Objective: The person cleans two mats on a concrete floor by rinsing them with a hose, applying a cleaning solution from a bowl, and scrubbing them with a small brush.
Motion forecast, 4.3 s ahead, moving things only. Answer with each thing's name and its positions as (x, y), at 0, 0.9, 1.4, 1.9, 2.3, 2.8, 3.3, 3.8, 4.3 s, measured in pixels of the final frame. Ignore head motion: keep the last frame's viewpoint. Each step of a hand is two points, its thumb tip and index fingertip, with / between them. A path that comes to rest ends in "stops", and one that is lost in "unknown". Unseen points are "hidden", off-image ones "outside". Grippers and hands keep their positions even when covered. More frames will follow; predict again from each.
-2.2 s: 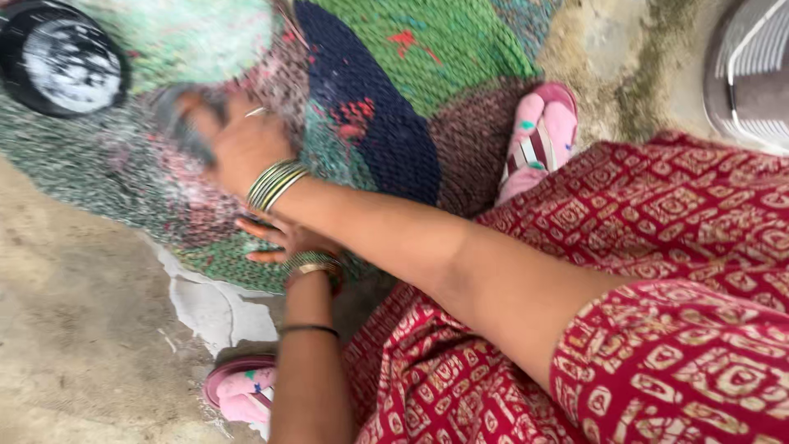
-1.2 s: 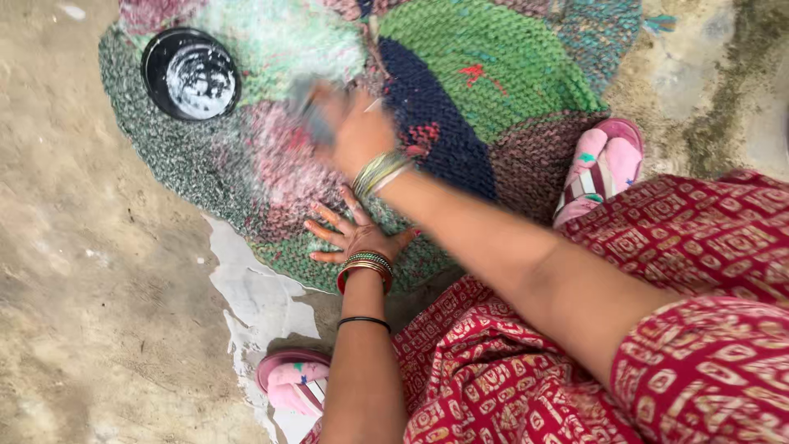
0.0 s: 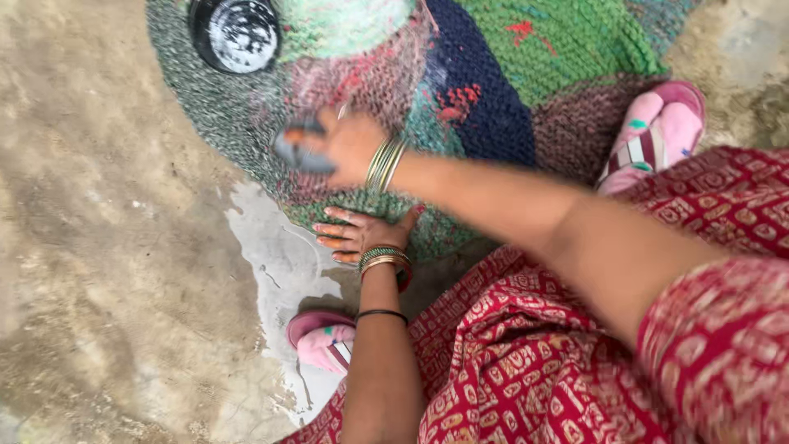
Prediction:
small grey scrub brush: (304, 148) (351, 131) (417, 105) (436, 70) (451, 98) (473, 120) (442, 125) (423, 99) (434, 65)
left hand: (413, 210)/(323, 210) (416, 209)/(321, 201) (447, 178)/(366, 122) (473, 164)/(380, 112) (474, 166)/(385, 113) (473, 166)/(385, 111) (469, 165)/(386, 112) (464, 164)/(384, 112) (471, 165)/(389, 116)
right hand: (337, 173)/(298, 125) (364, 174)/(356, 105) (427, 133)/(431, 60) (445, 101)/(441, 27) (469, 117)/(449, 60) (493, 133)/(463, 97) (472, 136)/(447, 90) (449, 108)/(433, 57) (450, 105)/(441, 44)

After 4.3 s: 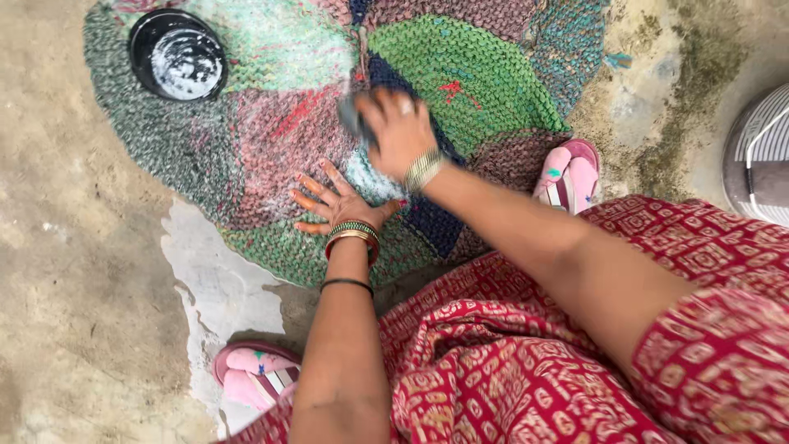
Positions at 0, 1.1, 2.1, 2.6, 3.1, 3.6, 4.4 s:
small grey scrub brush: (359, 116) (358, 180) (378, 129) (334, 188) (270, 211) (309, 234) (321, 212)
left hand: (400, 205)/(319, 161) (375, 288)/(312, 232) (339, 242)/(287, 226) (224, 273)/(239, 254) (225, 298)/(250, 260) (216, 297)/(250, 256) (221, 275)/(256, 243)
right hand: (376, 151)/(364, 99) (371, 214)/(363, 161) (380, 179)/(380, 128) (356, 215)/(332, 171) (304, 233)/(264, 193) (339, 242)/(290, 217) (353, 236)/(319, 201)

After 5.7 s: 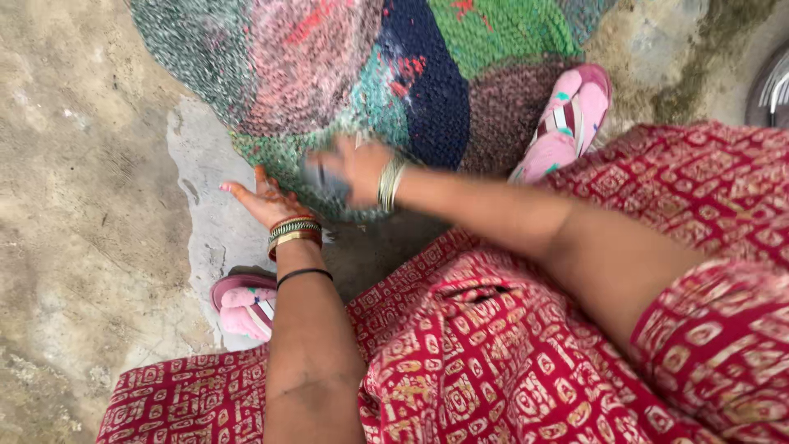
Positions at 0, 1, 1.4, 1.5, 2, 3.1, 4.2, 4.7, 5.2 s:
small grey scrub brush: (327, 175) (359, 126) (349, 89) (375, 3) (352, 12) (339, 120) outside outside outside
left hand: (223, 185)/(259, 166) (317, 116)/(297, 119) (410, 164)/(326, 109) (411, 165)/(328, 111) (414, 163)/(333, 113) (342, 155)/(296, 116) (360, 140)/(280, 101) (362, 143)/(266, 109) (351, 133)/(261, 99)
right hand: (353, 200)/(309, 151) (386, 150)/(356, 95) (374, 106)/(343, 56) (387, 43)/outside (370, 59)/outside (348, 167)/(301, 104) (343, 34)/outside (323, 9)/outside (350, 11)/outside

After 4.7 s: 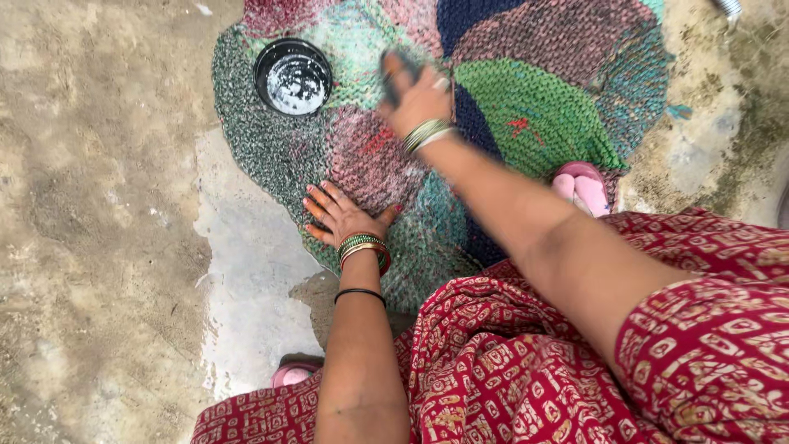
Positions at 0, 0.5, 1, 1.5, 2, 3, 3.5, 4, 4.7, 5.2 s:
small grey scrub brush: (398, 78) (435, 70) (433, 76) (416, 81) (426, 62) (405, 111) (393, 145) (412, 141) (403, 102) (375, 115)
black bowl of cleaning solution: (293, 78) (293, 78) (293, 78) (293, 78) (293, 78) (293, 78) (293, 78) (293, 78) (293, 78) (319, 65)
left hand: (397, 213)/(321, 184) (389, 205)/(317, 176) (390, 212)/(320, 185) (393, 215)/(315, 183) (396, 213)/(320, 187) (392, 222)/(329, 186) (395, 222)/(333, 177) (362, 194)/(338, 179) (335, 155)/(301, 147) (320, 118)/(287, 110)
right hand: (374, 111)/(406, 68) (395, 113)/(432, 63) (399, 116)/(418, 75) (392, 119)/(411, 76) (392, 105)/(418, 73) (399, 151)/(391, 108) (396, 181)/(375, 143) (410, 169)/(404, 128) (383, 143)/(397, 90) (370, 153)/(362, 101)

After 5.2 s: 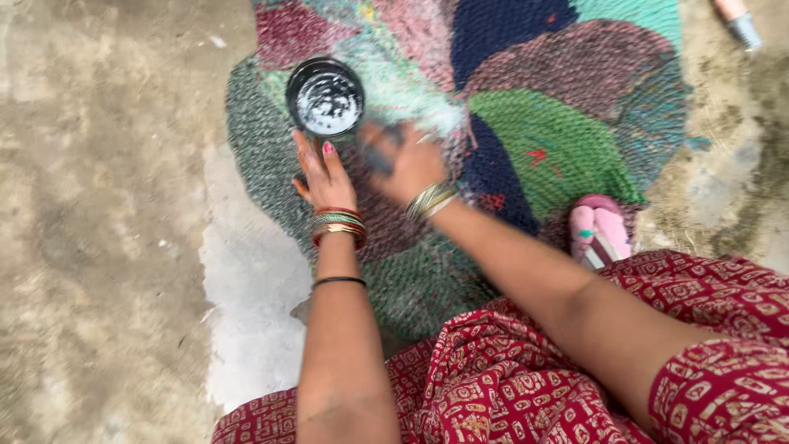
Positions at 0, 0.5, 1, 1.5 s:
small grey scrub brush: (381, 148) (292, 176) (283, 185) (300, 212)
left hand: (327, 151)/(293, 142) (349, 235)/(310, 229) (360, 242)/(318, 237) (359, 245)/(331, 239)
right hand: (376, 185)/(369, 135) (302, 209)/(269, 165) (304, 220)/(266, 184) (311, 229)/(272, 202)

